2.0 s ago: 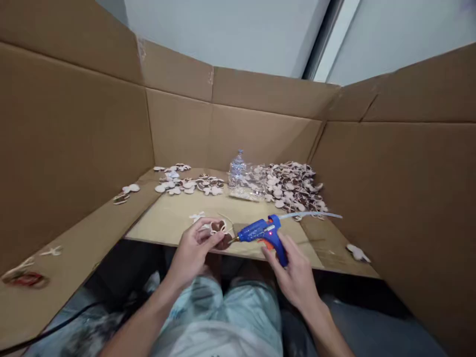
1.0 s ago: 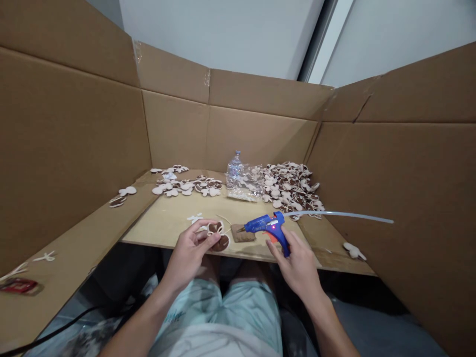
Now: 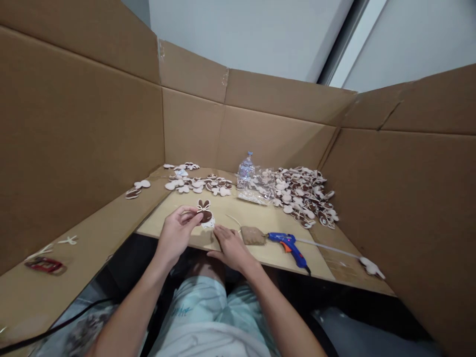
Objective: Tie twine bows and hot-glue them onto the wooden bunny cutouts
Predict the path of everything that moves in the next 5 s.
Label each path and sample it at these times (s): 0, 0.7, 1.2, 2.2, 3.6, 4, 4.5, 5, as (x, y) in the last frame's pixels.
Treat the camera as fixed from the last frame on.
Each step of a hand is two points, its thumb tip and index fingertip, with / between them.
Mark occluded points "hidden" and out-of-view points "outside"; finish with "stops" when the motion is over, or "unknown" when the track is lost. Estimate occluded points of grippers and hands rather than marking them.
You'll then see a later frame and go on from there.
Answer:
brown bunny cutout with bow: (205, 211) (221, 221) (234, 227) (239, 236) (241, 247) (245, 257) (329, 152) hidden
small white tag: hidden (236, 239) (238, 242) (244, 252) (249, 252) (244, 267) hidden hidden
left hand: (206, 213)/(199, 212) (220, 226)/(219, 225) (233, 240)/(235, 233) (239, 251)/(235, 248) (249, 264)/(232, 256) (246, 264)/(243, 257) (182, 204)/(177, 207) (155, 180)/(154, 187)
right hand: (207, 255)/(210, 231) (236, 240)/(236, 234) (249, 247)/(249, 248) (247, 255)/(247, 252) (248, 252)/(240, 244) (252, 255)/(246, 253) (297, 236)/(302, 221) (292, 252)/(292, 253)

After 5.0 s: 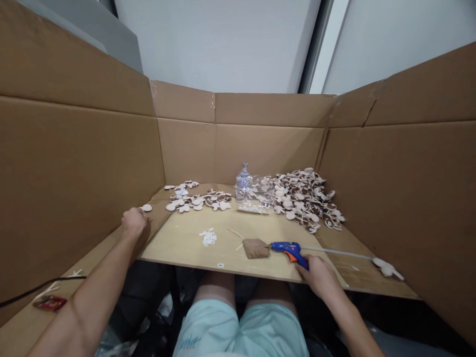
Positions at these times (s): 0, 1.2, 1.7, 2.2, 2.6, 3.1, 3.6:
left hand: (156, 205)/(155, 212) (196, 354)/(193, 333) outside/(193, 337) outside/(196, 351) outside/(197, 354) outside (219, 345)/(201, 327)

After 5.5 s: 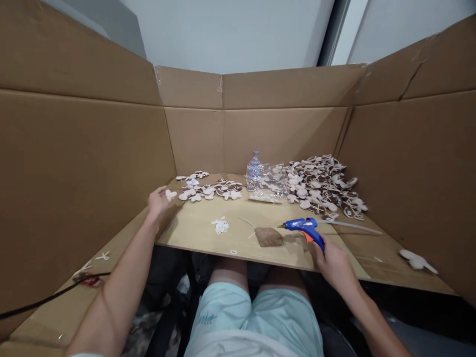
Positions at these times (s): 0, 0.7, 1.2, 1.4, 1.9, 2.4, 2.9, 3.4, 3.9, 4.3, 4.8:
blue hot glue gun: (306, 228) (308, 226) (293, 237) (291, 238) (292, 239) (296, 237) (297, 238) (305, 235) (305, 239) stops
brown bunny cutout with bow: (168, 195) (225, 226) (244, 236) (245, 236) (246, 237) (247, 237) (247, 238) (234, 228) (226, 225) (224, 226) (233, 231)
small white tag: (234, 252) (234, 252) (234, 252) (234, 252) (234, 252) (234, 252) (234, 252) (234, 252) (234, 252) (231, 251) (247, 255)
left hand: (171, 187)/(170, 186) (227, 218)/(228, 219) (249, 239)/(238, 229) (250, 241)/(240, 231) (251, 243)/(240, 232) (251, 242)/(240, 231) (251, 243)/(241, 232) (237, 232)/(225, 226) (229, 227)/(218, 223) (229, 227)/(218, 222) (236, 232)/(234, 224)
right hand: (314, 241)/(313, 234) (304, 242)/(311, 231) (292, 254)/(296, 239) (291, 255)/(296, 241) (295, 256)/(296, 240) (298, 255)/(301, 239) (302, 256)/(304, 239) (306, 240)/(311, 238) (248, 266)/(243, 253) (237, 256)/(229, 255) (267, 257)/(262, 258)

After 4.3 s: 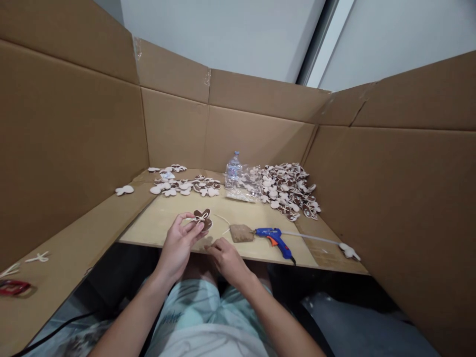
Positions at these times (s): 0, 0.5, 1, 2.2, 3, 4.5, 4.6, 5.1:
brown bunny cutout with bow: (202, 221) (210, 227) (229, 240) (239, 254) (241, 257) (246, 272) (252, 294) hidden
small white tag: (207, 248) (225, 250) (259, 255) (267, 261) hidden (261, 285) (265, 304) hidden
left hand: (207, 223)/(195, 219) (214, 229)/(212, 221) (230, 253)/(231, 238) (244, 273)/(241, 258) (245, 275)/(243, 263) (245, 285)/(247, 258) (233, 260)/(234, 254) (221, 239)/(219, 249)
right hand: (210, 254)/(202, 253) (240, 253)/(235, 254) (254, 264)/(256, 257) (259, 274)/(249, 268) (250, 271)/(253, 267) (251, 261)/(253, 270) (249, 273)/(254, 283) (285, 244)/(279, 236)

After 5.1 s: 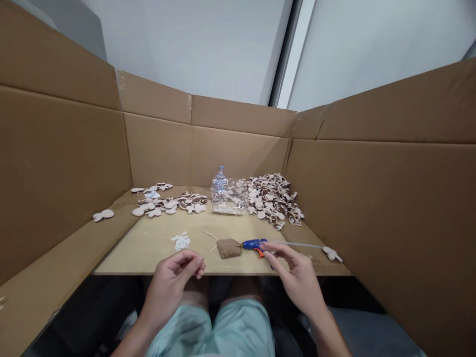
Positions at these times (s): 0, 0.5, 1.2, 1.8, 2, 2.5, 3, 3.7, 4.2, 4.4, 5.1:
left hand: (204, 257)/(204, 268) (232, 351)/(227, 323) outside/(222, 338) outside/(234, 347) outside/(233, 346) outside/(237, 343) (241, 348)/(231, 334) (233, 340)/(229, 333) (235, 334)/(228, 349) (238, 341)/(228, 346) (223, 329)/(227, 344)
right hand: (267, 255)/(262, 248) outside/(225, 321) outside/(234, 343) outside outside outside (238, 354)/(239, 355) (238, 352)/(230, 345) (240, 337)/(237, 346) (241, 337)/(237, 342) (233, 338)/(232, 347)

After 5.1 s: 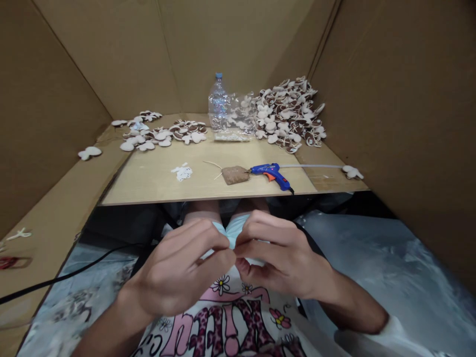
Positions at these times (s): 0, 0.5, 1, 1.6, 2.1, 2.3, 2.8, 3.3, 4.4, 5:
left hand: (224, 250)/(229, 263) (226, 252)/(228, 264) (221, 248)/(227, 263) (229, 244)/(231, 243) (222, 235)/(220, 250) (223, 242)/(220, 252) (222, 240)/(218, 257) (223, 241)/(219, 257) (218, 253)/(225, 267) (217, 253)/(225, 269)
right hand: (236, 256)/(235, 263) (246, 251)/(243, 259) (238, 255)/(235, 263) (242, 227)/(240, 226) (247, 211)/(238, 206) (244, 223)/(239, 207) (244, 220)/(242, 211) (242, 218)/(239, 214) (234, 272)/(228, 264) (234, 270)/(229, 265)

